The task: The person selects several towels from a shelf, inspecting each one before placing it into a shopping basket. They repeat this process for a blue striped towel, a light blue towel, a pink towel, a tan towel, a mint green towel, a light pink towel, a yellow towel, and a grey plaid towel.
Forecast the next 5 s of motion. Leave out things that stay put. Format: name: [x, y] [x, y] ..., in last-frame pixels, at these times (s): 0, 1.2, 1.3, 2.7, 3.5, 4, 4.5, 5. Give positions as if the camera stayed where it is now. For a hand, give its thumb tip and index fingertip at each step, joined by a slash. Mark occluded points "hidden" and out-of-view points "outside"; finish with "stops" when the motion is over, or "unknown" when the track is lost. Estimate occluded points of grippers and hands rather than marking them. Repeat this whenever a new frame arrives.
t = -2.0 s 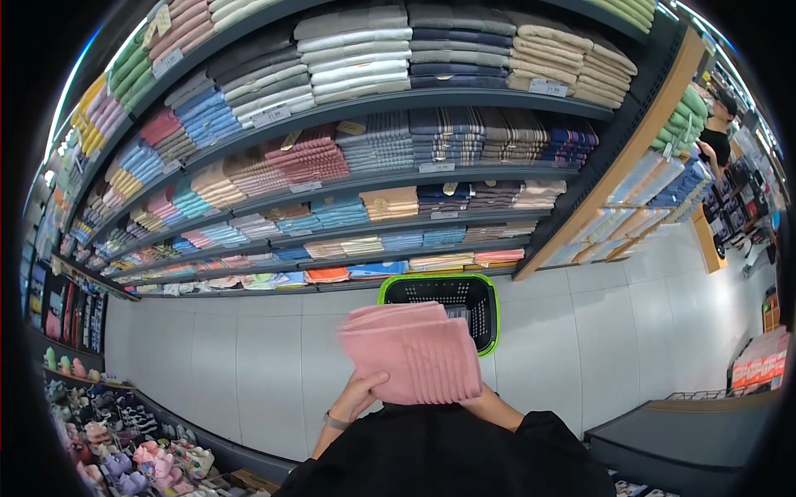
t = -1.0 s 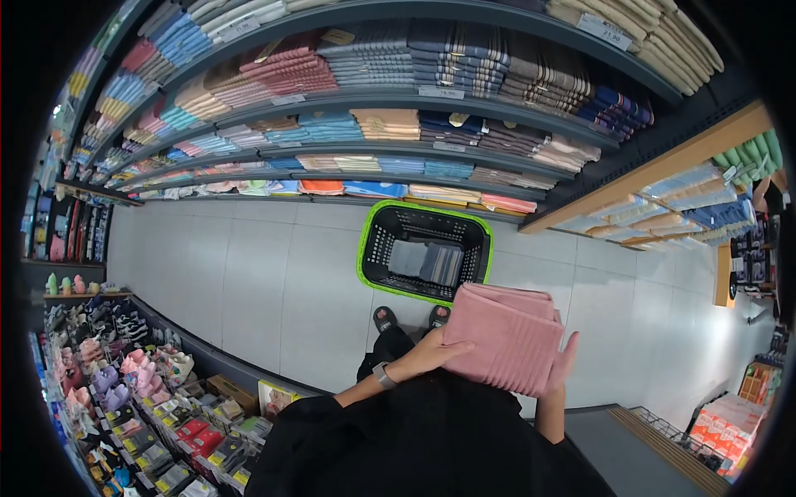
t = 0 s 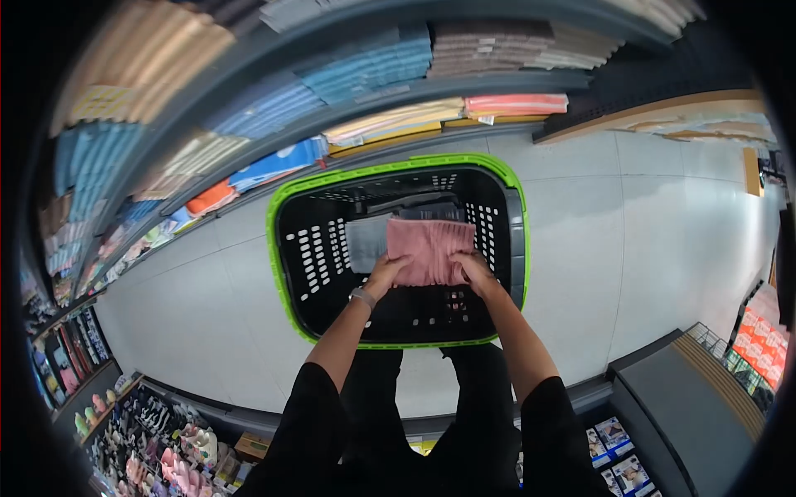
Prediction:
pink ribbed towel: [430, 252] [424, 237] [148, 377] stops
left hand: [411, 258]/[411, 253] [410, 256]/[404, 247] [395, 270]/[388, 258] [165, 415]/[172, 410] unknown
right hand: [451, 257]/[449, 255] [501, 294]/[532, 266] [494, 296]/[524, 265] [261, 392]/[278, 376] [260, 413]/[270, 401] [254, 372]/[261, 364] [167, 376]/[175, 377] unknown

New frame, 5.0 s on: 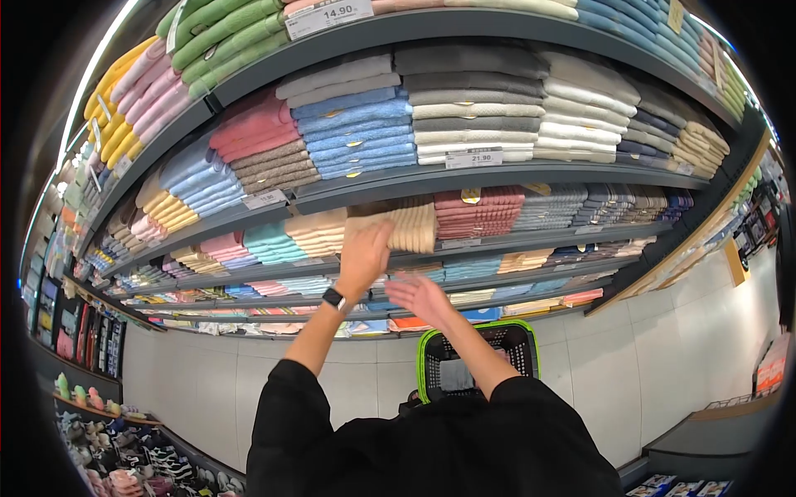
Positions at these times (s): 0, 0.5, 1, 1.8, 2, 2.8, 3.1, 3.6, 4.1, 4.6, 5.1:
tan ribbed towel: [393, 229] [431, 315] [434, 335] [419, 346] [421, 345] [420, 345] [414, 341] [420, 343] [389, 396] [398, 402] [437, 361]
left hand: [383, 246]/[392, 227] [389, 327]/[374, 301] [398, 335]/[398, 317] [375, 336]/[378, 320] [382, 331]/[379, 313] [379, 338]/[373, 315] [361, 325]/[363, 308] [366, 335]/[375, 319] [363, 380]/[360, 365] [362, 377]/[360, 358] [400, 354]/[399, 335]
right hand: [416, 272]/[397, 274] [439, 284]/[417, 284] [482, 307]/[464, 306] [462, 352]/[452, 329] [448, 351]/[443, 331] [445, 349]/[441, 328] [446, 345]/[441, 326] [450, 344]/[442, 329] [434, 417]/[403, 398] [435, 409]/[413, 378] [481, 357]/[463, 344]

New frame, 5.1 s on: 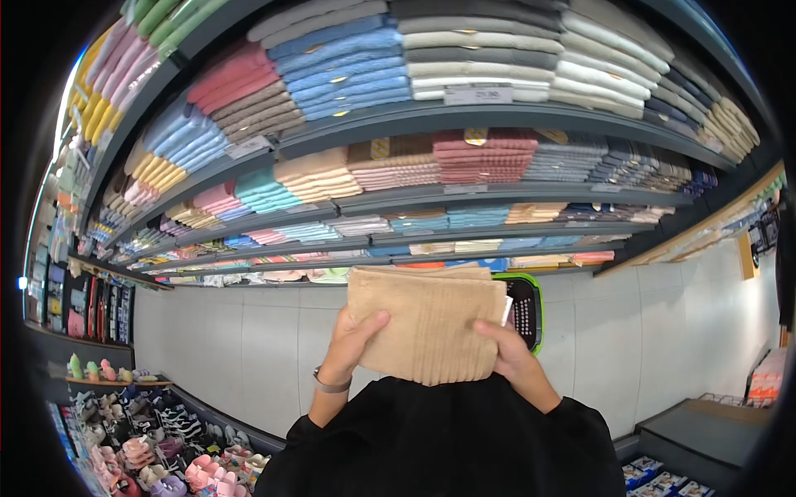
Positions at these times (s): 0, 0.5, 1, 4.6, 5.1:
tan ribbed towel: [427, 324] [426, 373] [419, 388] [402, 324] [402, 324]
black shopping basket with green rim: [522, 311] [522, 311] [522, 311] [454, 317] [413, 313]
left hand: [384, 314]/[385, 292] [396, 335]/[406, 323] [383, 361]/[391, 362] unknown
right hand: [475, 323]/[457, 305] [485, 360]/[461, 355] [459, 391]/[442, 381] [401, 347]/[409, 334] [361, 350]/[366, 352]

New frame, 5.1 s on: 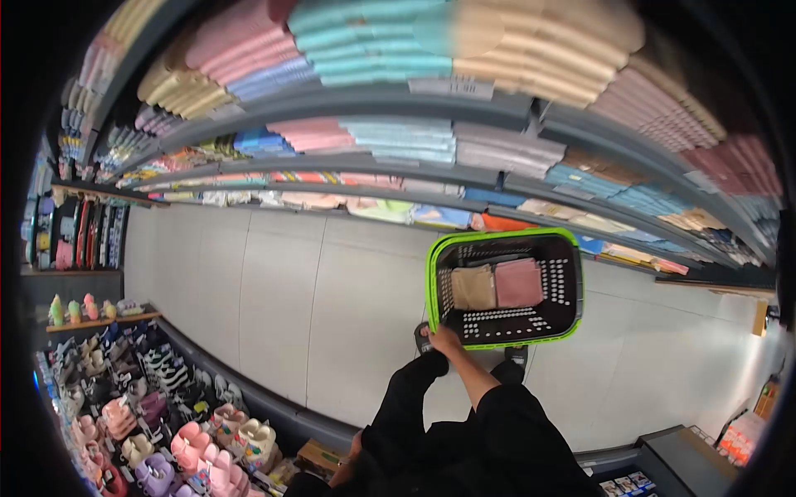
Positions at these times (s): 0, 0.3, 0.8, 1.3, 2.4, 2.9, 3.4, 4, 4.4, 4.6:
cream towel: [545, 25] [545, 25] [545, 25] [546, 29] [549, 216] [541, 222] [542, 242] [566, 299] [542, 357] [527, 361]
black shopping basket with green rim: [504, 288] [514, 315] stops
left hand: [363, 430]/[371, 429] [357, 413]/[359, 412] [437, 272]/[447, 241] outside [567, 225]/[541, 151] [534, 380]/[519, 119] unknown
right hand: [428, 330]/[432, 331] [435, 344]/[438, 345] [514, 365]/[508, 363] [613, 343]/[595, 333] [736, 264]/[683, 216] [720, 401]/[703, 264] [706, 447]/[702, 292] unknown

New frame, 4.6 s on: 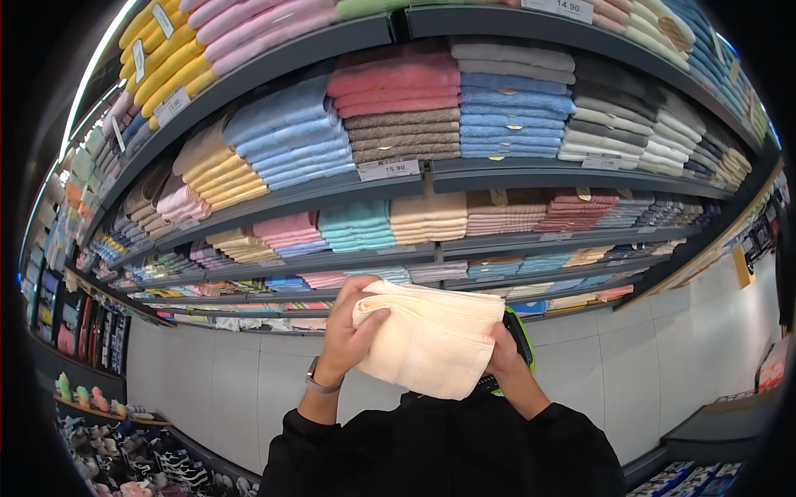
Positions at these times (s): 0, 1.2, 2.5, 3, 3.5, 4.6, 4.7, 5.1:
cream towel: [427, 338] [431, 340] [428, 337] [433, 346] [477, 344] [464, 384] [466, 391] [458, 410]
left hand: [388, 316]/[388, 304] [434, 316]/[433, 305] [435, 300]/[429, 291] [438, 305]/[433, 304] [446, 345]/[445, 343] [477, 421]/[479, 415] [482, 430]/[482, 419] [432, 407]/[436, 397]
right hand: [496, 326]/[453, 309] [474, 310]/[441, 309] [454, 339]/[438, 328] [459, 327]/[449, 323] [523, 322]/[499, 319] [519, 387]/[501, 375] [508, 391]/[498, 380] [491, 400]/[482, 395]

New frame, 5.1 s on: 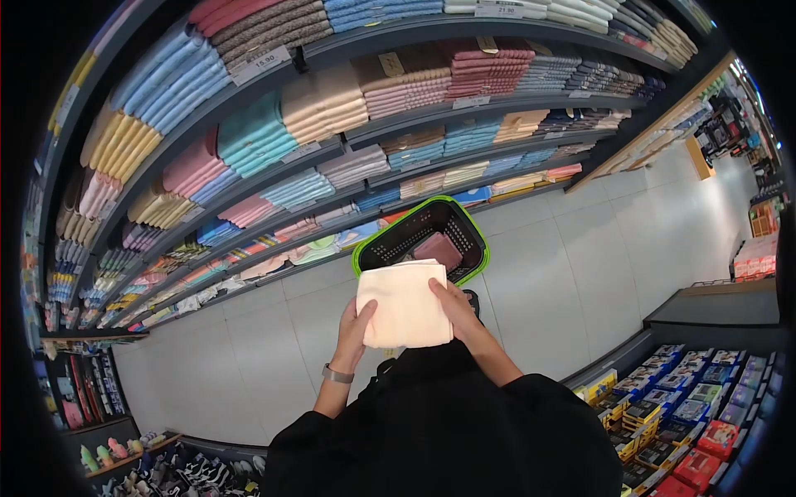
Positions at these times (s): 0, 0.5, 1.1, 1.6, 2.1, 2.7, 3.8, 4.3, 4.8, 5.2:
cream towel: [404, 304] [438, 300] [436, 248] [435, 259] [435, 259] [435, 259] [435, 259] [435, 259] hidden hidden
mint green towel: [249, 123] [249, 123] [249, 123] [249, 123] [249, 123] [251, 134] [271, 156] [293, 203] [316, 219] [322, 222]
left hand: [368, 304]/[374, 293] [433, 297]/[430, 291] [436, 246]/[433, 244] [418, 265]/[417, 264] [367, 300]/[369, 300] [264, 121]/[254, 105] [213, 186]/[208, 174] [242, 208]/[255, 197] [260, 214]/[261, 201] [269, 229]/[273, 211]
right hand: [433, 281]/[422, 279] [463, 269]/[458, 274] [517, 291]/[512, 295] [493, 277]/[488, 279] [447, 290]/[442, 292] [430, 233]/[421, 236] [277, 139]/[270, 141] [300, 184]/[301, 190] [327, 203]/[323, 193] [339, 205]/[332, 197]

